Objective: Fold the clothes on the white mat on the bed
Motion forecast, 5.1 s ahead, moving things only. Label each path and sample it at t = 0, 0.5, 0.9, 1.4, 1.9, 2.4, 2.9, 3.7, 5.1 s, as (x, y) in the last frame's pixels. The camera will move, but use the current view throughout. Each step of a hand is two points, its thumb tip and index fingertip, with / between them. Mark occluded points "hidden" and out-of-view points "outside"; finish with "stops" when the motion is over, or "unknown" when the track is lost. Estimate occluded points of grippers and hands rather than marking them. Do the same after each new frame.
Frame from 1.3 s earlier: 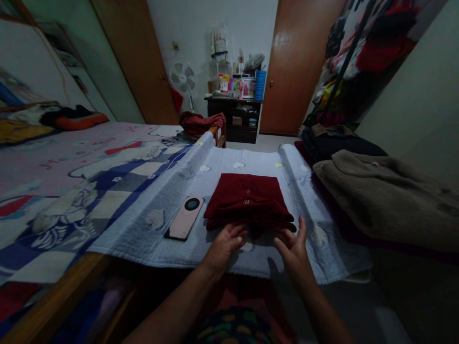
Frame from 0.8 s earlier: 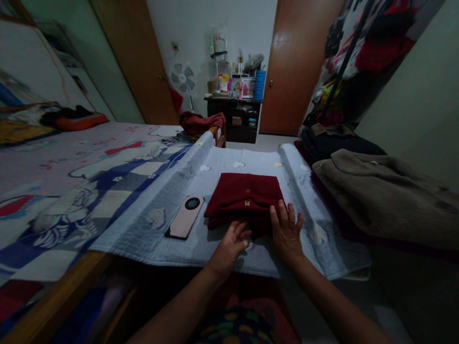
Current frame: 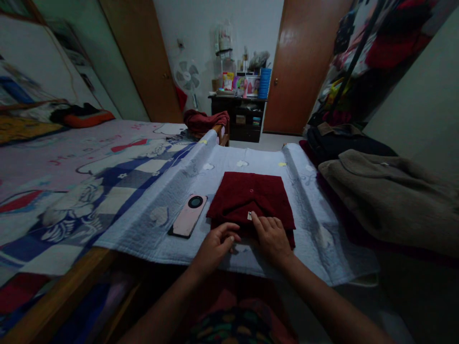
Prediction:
left hand: (236, 238)/(240, 228) (236, 234)/(241, 220) (228, 217)/(229, 210) (215, 213)/(220, 201) (248, 195)/(249, 186) (253, 206)/(249, 193) (256, 187)/(255, 177) (261, 198)/(259, 183) (265, 198)/(258, 183)
right hand: (254, 235)/(250, 214) (268, 234)/(266, 225) (280, 233)/(274, 209) (283, 238)/(271, 219) (270, 198)/(268, 187) (261, 207)/(263, 195) (263, 183)/(260, 181) (259, 182)/(263, 178) (268, 202)/(273, 193)

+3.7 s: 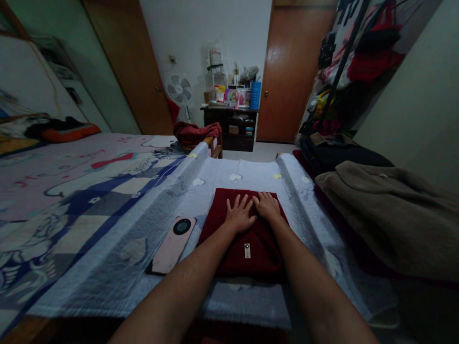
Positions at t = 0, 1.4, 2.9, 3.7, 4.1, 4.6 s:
left hand: (256, 217)/(253, 200) (261, 218)/(252, 200) (242, 206)/(245, 197) (243, 201)/(232, 191) (237, 198)/(239, 189) (243, 203)/(249, 193)
right hand: (253, 198)/(258, 193) (265, 222)/(269, 210) (251, 204)/(248, 195) (247, 208)/(246, 197) stops

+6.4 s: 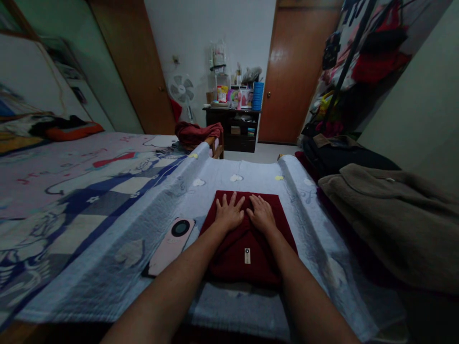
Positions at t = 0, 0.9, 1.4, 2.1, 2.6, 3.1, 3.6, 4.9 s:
right hand: (248, 209)/(250, 197) (258, 210)/(258, 198) (251, 207)/(251, 195) (252, 208)/(264, 199) (248, 202)/(253, 192) (247, 201)/(254, 193) (255, 209)/(263, 198) (252, 228)/(251, 214)

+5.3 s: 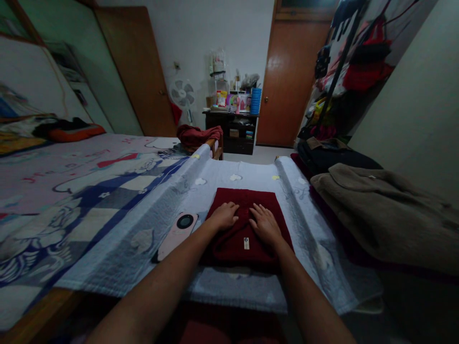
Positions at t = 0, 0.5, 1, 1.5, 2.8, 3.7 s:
right hand: (251, 220)/(249, 209) (266, 215)/(261, 209) (278, 218)/(287, 209) (276, 222)/(282, 213) (276, 223)/(278, 216) (270, 210)/(273, 198)

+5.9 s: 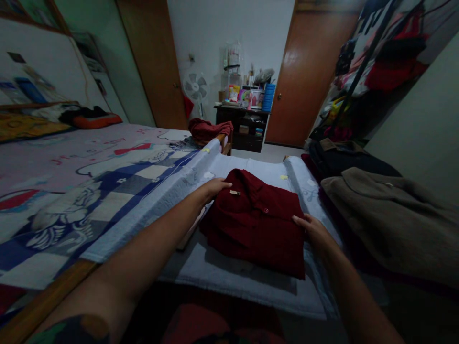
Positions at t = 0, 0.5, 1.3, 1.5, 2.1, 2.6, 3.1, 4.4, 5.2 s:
dark red folded shirt: (257, 220) (253, 225) stops
left hand: (236, 185)/(237, 182) (237, 188)/(237, 192) (243, 185)/(247, 183) (240, 187)/(243, 183) unknown
right hand: (292, 217)/(292, 217) (287, 234)/(291, 233) (284, 243)/(305, 233) (291, 243)/(296, 233) (276, 205)/(278, 204) (268, 202)/(271, 204) (271, 202)/(267, 202) (278, 198)/(274, 200) (280, 193)/(283, 188)

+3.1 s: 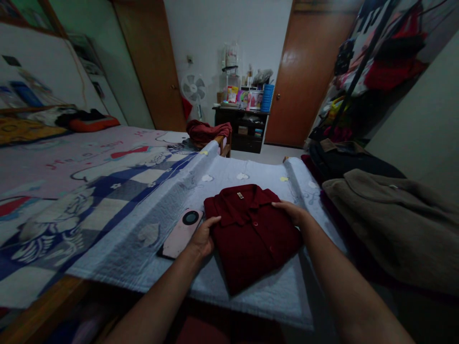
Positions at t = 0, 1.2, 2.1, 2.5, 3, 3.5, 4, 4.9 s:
left hand: (223, 220)/(226, 213) (216, 185)/(221, 193) (227, 185)/(223, 175) (257, 226)/(257, 212) (237, 224)/(244, 215) (245, 213)/(248, 216) (250, 221)/(250, 216) (257, 234)/(263, 230)
right hand: (271, 206)/(267, 206) (278, 202)/(274, 204) (280, 197)/(283, 191) (261, 216)/(260, 206) (259, 221)/(256, 209) (260, 221)/(255, 215) (270, 218)/(263, 217) (283, 216)/(282, 209)

